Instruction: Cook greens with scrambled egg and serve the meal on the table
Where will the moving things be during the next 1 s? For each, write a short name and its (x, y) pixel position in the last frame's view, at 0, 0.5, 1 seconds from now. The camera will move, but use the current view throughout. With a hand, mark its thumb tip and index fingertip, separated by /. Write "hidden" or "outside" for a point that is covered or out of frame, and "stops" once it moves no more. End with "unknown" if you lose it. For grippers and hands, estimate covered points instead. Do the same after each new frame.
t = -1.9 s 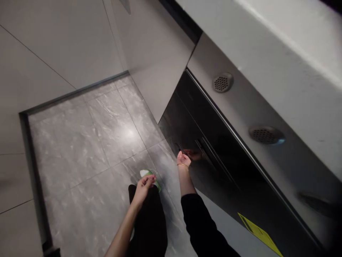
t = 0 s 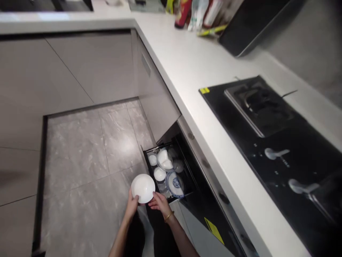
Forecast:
white bowl: (143, 188) (136, 159) (106, 106)
left hand: (139, 194)/(135, 185) (127, 166)/(123, 159) (99, 115)/(98, 117)
right hand: (152, 192)/(151, 196) (144, 153)/(141, 151) (110, 89)/(111, 100)

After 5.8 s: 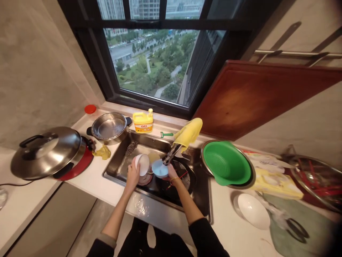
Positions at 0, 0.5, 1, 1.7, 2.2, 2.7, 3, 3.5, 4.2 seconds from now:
white bowl: (142, 164) (140, 163) (130, 168) (71, 207) outside outside stops
small light blue bowl: hidden (178, 166) (175, 173) hidden hidden (21, 194) stops
steel pot lid with black handle: (45, 151) (45, 151) (45, 151) (45, 151) (45, 151) (45, 151) (54, 150) (56, 121) (108, 123)
left hand: (138, 163)/(135, 157) (135, 167)/(136, 157) (125, 175)/(131, 168) (74, 215)/(67, 214) outside outside outside outside outside

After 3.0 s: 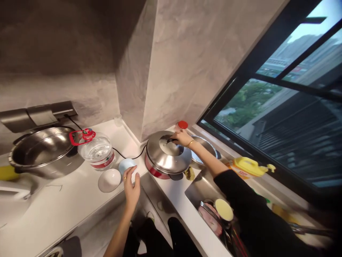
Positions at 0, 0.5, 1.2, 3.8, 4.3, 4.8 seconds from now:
steel pot lid with black handle: (169, 150) (193, 132) (203, 146) hidden hidden hidden
left hand: (136, 173)/(137, 167) (146, 168)/(142, 159) (150, 173)/(146, 162) unknown
right hand: (173, 141)/(171, 139) (208, 122)/(204, 119) (209, 140)/(207, 139) unknown

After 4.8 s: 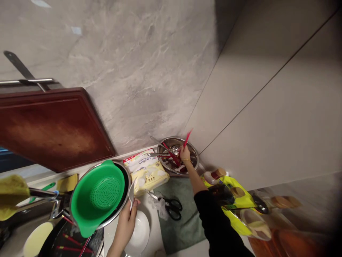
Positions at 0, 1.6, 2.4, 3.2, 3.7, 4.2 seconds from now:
white rice paddle: (131, 193) outside outside hidden hidden hidden
bunch of red chopsticks: (185, 143) outside (26, 250) outside hidden hidden
left hand: (137, 203)/(139, 201) outside outside outside unknown
right hand: (180, 144)/(179, 144) outside outside outside unknown

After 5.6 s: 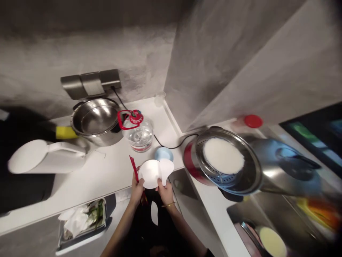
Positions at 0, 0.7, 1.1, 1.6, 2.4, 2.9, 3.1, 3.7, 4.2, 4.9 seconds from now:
white bowl: (150, 173) outside (289, 199) (185, 166) (196, 165) (203, 164) (193, 167) (193, 169) (194, 169) (204, 166)
white rice paddle: (166, 169) outside outside (225, 154) (227, 157) (219, 164) (245, 166) (232, 161) (231, 160) (230, 158)
bunch of red chopsticks: (137, 177) outside (257, 182) (175, 174) (185, 174) (192, 175) (182, 177) (181, 178) (182, 179) (194, 178)
left hand: (143, 178)/(141, 169) outside (275, 193)/(265, 173) (182, 162)/(176, 160) unknown
right hand: (158, 178)/(158, 189) outside outside (233, 162)/(231, 165) (238, 156)/(246, 163) (248, 164)/(238, 158) (262, 166)/(265, 171) (240, 164)/(242, 167) unknown

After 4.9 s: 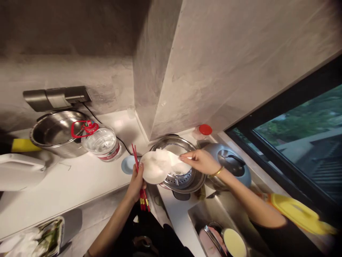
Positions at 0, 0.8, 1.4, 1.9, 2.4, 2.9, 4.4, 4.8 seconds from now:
white bowl: (153, 168) (144, 169) (149, 167) (148, 165) (150, 167) (145, 170) (163, 168) (162, 167)
white rice paddle: (168, 158) (178, 168) (153, 176) (160, 171) (153, 174) (187, 165) (171, 162) (169, 164)
bunch of red chopsticks: (140, 178) (131, 181) (136, 180) (136, 177) (138, 179) (132, 180) (149, 178) (148, 178)
left hand: (143, 163)/(144, 164) (134, 165)/(135, 168) (139, 164)/(139, 168) (138, 163)/(138, 168) (140, 165)/(140, 168) (136, 167)/(135, 171) (153, 163)/(152, 167) (149, 163)/(151, 166)
right hand: (179, 159)/(181, 163) (187, 173)/(188, 173) (166, 185)/(163, 182) (175, 175)/(171, 175) (166, 176)/(166, 181) (198, 176)/(196, 174) (183, 165)/(182, 167) (190, 180)/(181, 173)

